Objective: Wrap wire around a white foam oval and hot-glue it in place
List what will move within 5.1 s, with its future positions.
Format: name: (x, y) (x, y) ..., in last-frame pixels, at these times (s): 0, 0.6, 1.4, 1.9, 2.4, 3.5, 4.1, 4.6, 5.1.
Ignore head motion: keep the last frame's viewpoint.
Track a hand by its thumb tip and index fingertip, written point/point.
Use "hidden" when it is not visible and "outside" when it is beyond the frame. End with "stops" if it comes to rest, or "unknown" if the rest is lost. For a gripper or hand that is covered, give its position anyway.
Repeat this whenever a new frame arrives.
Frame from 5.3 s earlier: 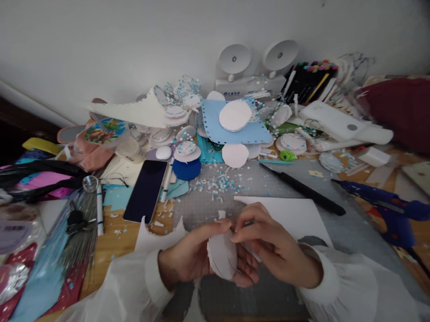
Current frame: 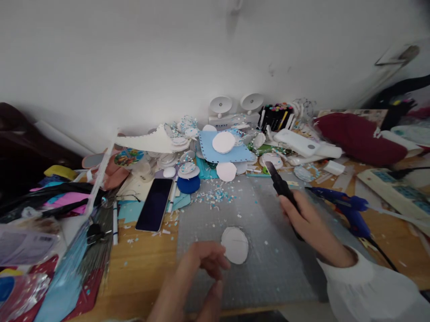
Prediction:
white foam oval with wire: (234, 245) (234, 245) (234, 245) (234, 245) (234, 245) (226, 224) (242, 255) stops
black utility knife: (286, 197) (220, 256) (162, 249) (173, 234) (167, 232) (172, 227) stops
teal tweezers: (259, 175) (259, 175) (267, 169) (260, 187) (262, 186) (273, 184) (258, 201) (268, 200) (288, 200)
left hand: (217, 283)/(228, 259) (230, 292)/(229, 280) (148, 259)/(143, 263) (166, 248)/(164, 248) (164, 244)/(162, 235) (229, 236)/(219, 202) (243, 288)/(249, 231) (225, 223)/(230, 221) (240, 216)/(239, 218)
right hand: (281, 199)/(279, 203) (251, 220)/(237, 211) (266, 175)/(264, 172) (259, 189)/(259, 187) (260, 189)/(258, 187) (266, 187)/(267, 187) (250, 210)/(250, 209) (257, 207)/(257, 202) (266, 199)/(269, 198)

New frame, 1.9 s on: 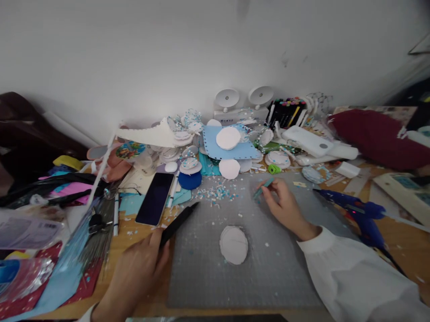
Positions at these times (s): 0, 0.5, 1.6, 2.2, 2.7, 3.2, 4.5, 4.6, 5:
white foam oval with wire: (234, 244) (234, 244) (226, 223) (240, 256) stops
teal tweezers: (263, 187) (266, 186) (278, 185) (260, 202) (271, 202) (293, 203) (266, 204) (262, 203) (259, 209)
left hand: (164, 243)/(162, 243) (162, 239)/(160, 230) (228, 235)/(219, 200) (239, 290)/(249, 232) (224, 222)/(230, 220) (241, 216)/(240, 217) (224, 218)/(232, 214) (222, 218)/(230, 214) (221, 220)/(229, 215)
right hand: (262, 189)/(263, 187) (264, 189)/(262, 187) (270, 187)/(271, 188) (252, 210)/(251, 209) (259, 208)/(259, 203) (269, 200)/(273, 199) (254, 208)/(255, 209) (252, 209)/(254, 209) (248, 215)/(249, 215)

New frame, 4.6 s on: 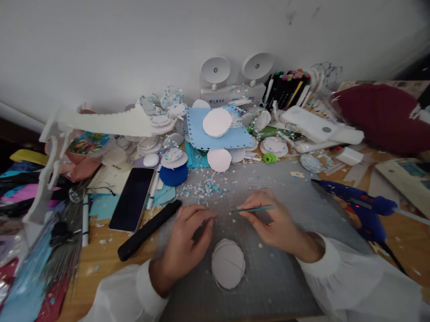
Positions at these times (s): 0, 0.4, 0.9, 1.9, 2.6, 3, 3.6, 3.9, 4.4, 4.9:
teal tweezers: (255, 208) (253, 216) (256, 212) (249, 212) (249, 215) (249, 215) (255, 216) (254, 218) (252, 212) (252, 214)
left hand: (209, 223)/(218, 218) (207, 224)/(217, 219) (209, 226)/(217, 221) (225, 234)/(225, 231) (222, 232)/(222, 233) (221, 233)/(223, 231) (221, 235)/(221, 237) (222, 236)/(224, 238) (219, 234)/(225, 232) (221, 236)/(221, 238)
right hand: (243, 211)/(245, 212) (239, 216)/(240, 218) (243, 214)/(245, 214) (243, 213)/(246, 213) (244, 219)/(246, 215) (243, 221)/(246, 216) (247, 220)/(252, 216) (247, 223)/(249, 219) (245, 214)/(249, 214) (245, 217)/(249, 215)

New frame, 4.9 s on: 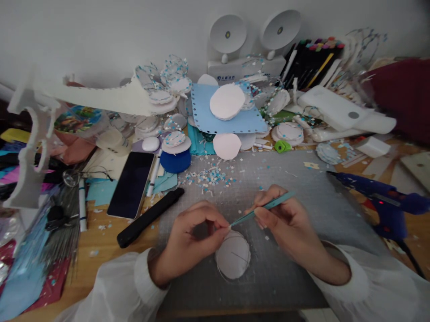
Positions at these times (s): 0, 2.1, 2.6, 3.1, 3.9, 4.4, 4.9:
teal tweezers: (264, 207) outside outside (194, 306) (200, 267) stops
blue hot glue gun: (387, 199) (387, 199) (387, 199) outside (288, 211) stops
tiny white foam piece: (230, 226) (234, 304) (201, 291) (208, 258) (215, 227) (218, 230) (218, 230)
left hand: (228, 229)/(228, 231) outside outside (211, 265)/(203, 287) (213, 247)/(203, 274) (215, 251)/(197, 274) (216, 250)/(201, 277)
right hand: (256, 210)/(261, 208) outside unknown

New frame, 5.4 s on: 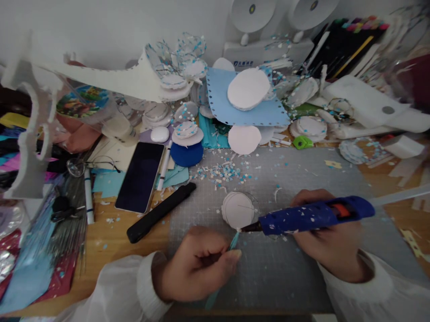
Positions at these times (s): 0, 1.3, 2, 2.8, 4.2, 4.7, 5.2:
white foam oval with wire: (238, 210) (238, 210) (238, 210) (245, 230) (238, 228) stops
teal tweezers: (223, 268) (237, 296) (291, 273) (308, 196) (335, 234) (328, 231) (325, 233)
blue hot glue gun: (318, 216) (382, 185) stops
tiny white foam piece: (239, 230) hidden hidden (289, 202) (266, 236) (265, 238) (266, 241)
left hand: (241, 253)/(220, 280) (248, 249)/(247, 278) (268, 226)/(259, 263) (247, 259)/(247, 205) (262, 266)/(235, 198) (257, 270)/(232, 198) (259, 273)/(233, 200)
right hand: (289, 212)/(293, 209) (378, 264)/(391, 240) (273, 236)/(280, 261) (316, 186)/(324, 193) (318, 218)/(330, 228) (318, 217)/(327, 228) (312, 219)/(320, 230)

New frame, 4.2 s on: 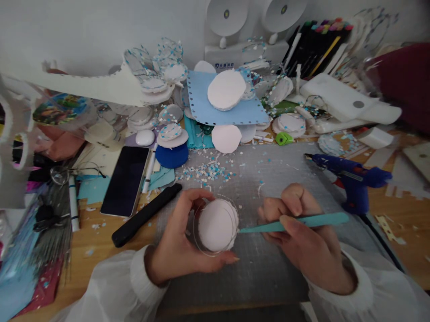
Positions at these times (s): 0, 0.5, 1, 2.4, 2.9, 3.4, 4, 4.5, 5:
white foam oval with wire: (218, 225) (216, 227) (218, 228) (194, 208) (195, 207) (197, 208) (203, 208) (211, 211) (229, 245)
teal tweezers: (296, 224) (291, 221) (288, 223) (257, 247) (263, 245) (260, 272) (301, 252) (315, 235) (317, 222)
left hand: (237, 260)/(212, 196) (232, 264)/(207, 197) (234, 267)/(208, 198) (205, 224)/(191, 186) (205, 223)/(192, 186) (209, 224)/(192, 186) (213, 224)/(199, 187) (220, 232)/(210, 191) (235, 285)/(244, 222)
right hand: (280, 210)/(295, 219) (281, 209)/(291, 218) (276, 211)/(286, 221) (248, 246)/(250, 249) (250, 243)/(256, 246) (247, 260)/(245, 273) (272, 238)/(295, 250) (293, 220)/(312, 233) (294, 205)/(317, 217)

